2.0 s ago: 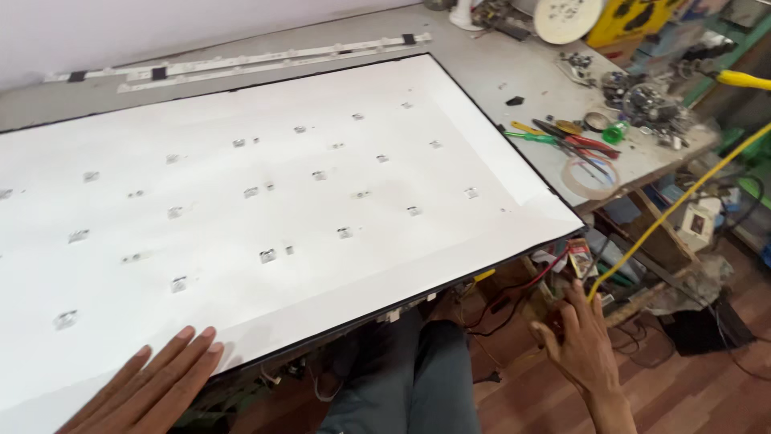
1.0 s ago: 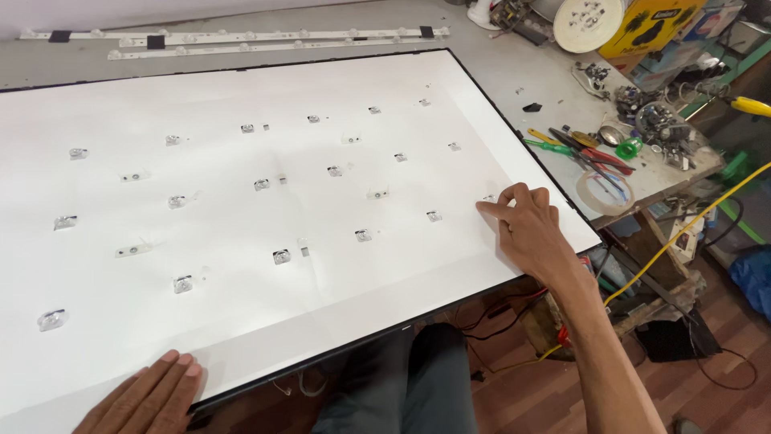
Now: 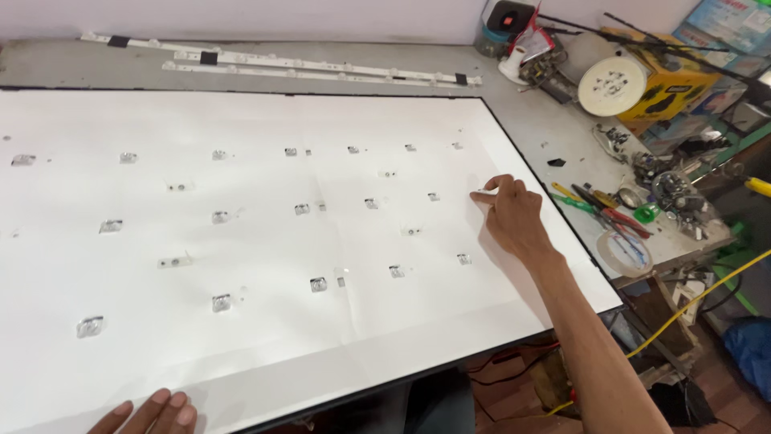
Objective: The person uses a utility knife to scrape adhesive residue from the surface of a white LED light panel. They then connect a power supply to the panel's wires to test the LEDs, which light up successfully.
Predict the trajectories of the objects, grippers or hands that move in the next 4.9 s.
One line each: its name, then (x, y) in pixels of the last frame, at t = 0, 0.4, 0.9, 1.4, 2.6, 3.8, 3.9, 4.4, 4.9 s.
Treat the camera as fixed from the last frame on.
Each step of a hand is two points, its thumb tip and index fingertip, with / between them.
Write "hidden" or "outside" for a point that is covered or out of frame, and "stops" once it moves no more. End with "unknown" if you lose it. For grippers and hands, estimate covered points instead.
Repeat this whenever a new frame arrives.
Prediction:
left hand: outside/(194, 406) (187, 423)/(187, 387) (158, 432)/(150, 396) (156, 433)/(146, 399) outside/(135, 406) outside/(150, 430) outside/(146, 426) outside/(135, 418) outside/(139, 422)
right hand: (500, 206)/(490, 197) (474, 162)/(466, 143) (447, 158)/(456, 159) (389, 149)/(375, 142) (383, 168)/(356, 139) (337, 163)/(317, 166) (328, 166)/(318, 168) (317, 184)/(312, 182) (334, 214)/(335, 200)

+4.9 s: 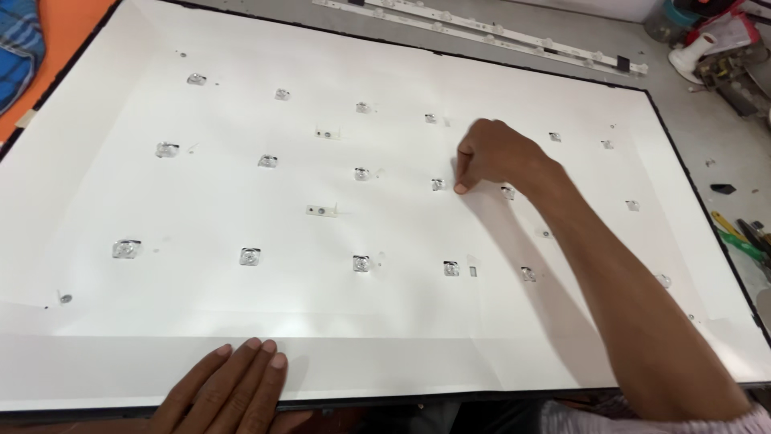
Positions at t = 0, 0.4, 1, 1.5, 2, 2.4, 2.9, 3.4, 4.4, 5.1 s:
left hand: (303, 414)/(274, 360) (296, 405)/(275, 362) (294, 395)/(280, 358) (284, 405)/(270, 371) (311, 417)/(288, 362) (248, 393)/(250, 348) (100, 302)/(97, 212) (91, 309)/(139, 241) (167, 176)/(204, 149) (197, 170)/(206, 98)
right hand: (462, 194)/(466, 179) (467, 191)/(474, 189) (467, 274)/(484, 263) (470, 264)/(482, 256) (447, 261)/(407, 256) (430, 299)/(390, 285) (437, 289)/(392, 267) (435, 288)/(393, 272) (416, 301)/(379, 277) (404, 298)/(380, 274)

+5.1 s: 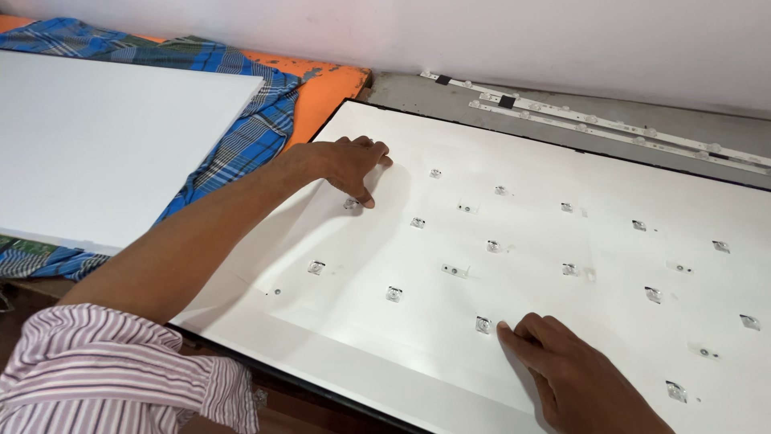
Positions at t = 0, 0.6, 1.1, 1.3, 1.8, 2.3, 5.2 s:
left hand: (366, 211)/(383, 160) (371, 209)/(392, 140) (361, 214)/(384, 163) (359, 216)/(381, 163) (359, 213)/(380, 161) (356, 216)/(378, 165) (476, 246)/(485, 182)
right hand: (521, 363)/(500, 333) (528, 366)/(502, 330) (543, 373)/(502, 336) (524, 357)/(506, 330) (522, 338)/(498, 321) (533, 279)/(502, 261) unknown

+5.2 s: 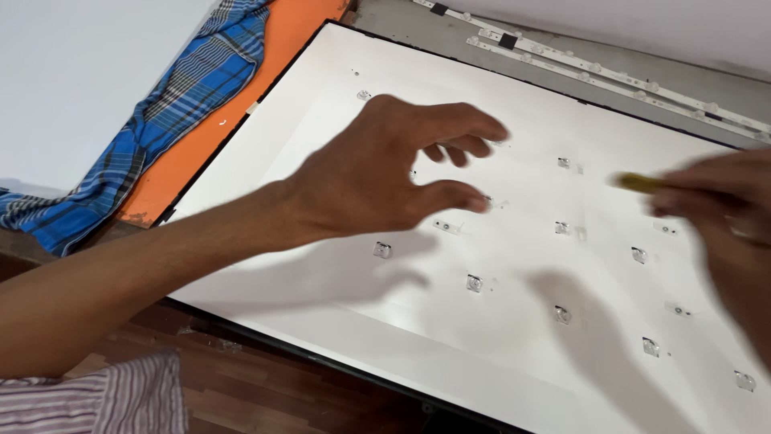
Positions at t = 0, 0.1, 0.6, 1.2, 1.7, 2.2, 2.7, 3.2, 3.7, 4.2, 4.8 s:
yellow utility knife: hidden (562, 169) (438, 139) (418, 197) (429, 175) (479, 160) (443, 183) (434, 179) stops
left hand: (484, 207)/(502, 133) (495, 204)/(504, 145) (443, 162)/(440, 155) (415, 200)/(407, 203) (407, 195)/(439, 199) (389, 216)/(412, 181) (364, 223)/(403, 186) stops

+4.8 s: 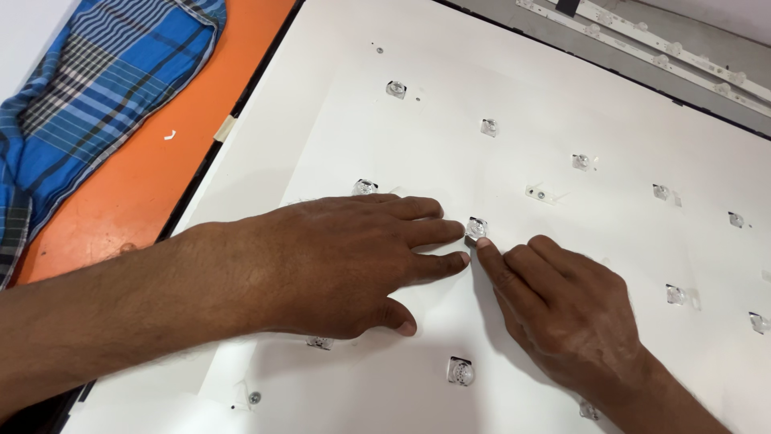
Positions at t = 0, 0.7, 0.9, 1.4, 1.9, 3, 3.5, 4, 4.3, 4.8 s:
right hand: (499, 273)/(483, 243) (496, 272)/(483, 242) (499, 271)/(482, 240) (499, 273)/(478, 241) (494, 272)/(481, 243) (509, 271)/(489, 243) (508, 272)/(485, 239) (509, 272)/(485, 239) (514, 273)/(489, 241) (524, 275)/(499, 245)

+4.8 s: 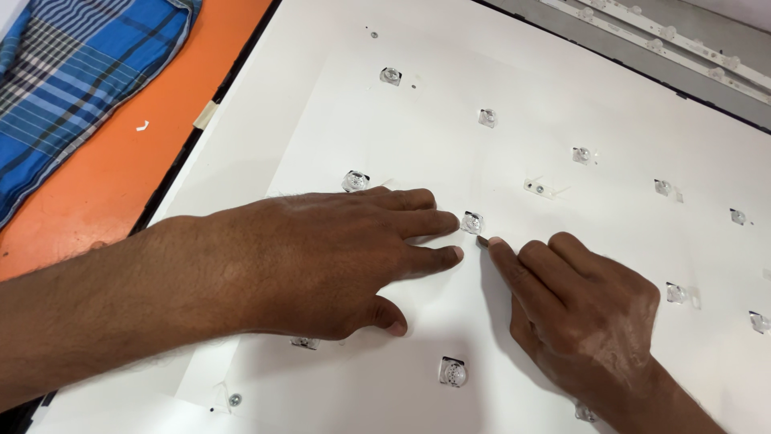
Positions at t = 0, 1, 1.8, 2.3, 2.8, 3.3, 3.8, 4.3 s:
yellow utility knife: (511, 260) (502, 257) (503, 260) (517, 268) (538, 282) (566, 272) (650, 376) outside
right hand: (523, 273)/(498, 242) (503, 267)/(487, 244) (502, 274)/(486, 248) (513, 272)/(504, 256) (520, 262)/(512, 248) (551, 251)/(535, 238) (642, 370)/(636, 353) outside

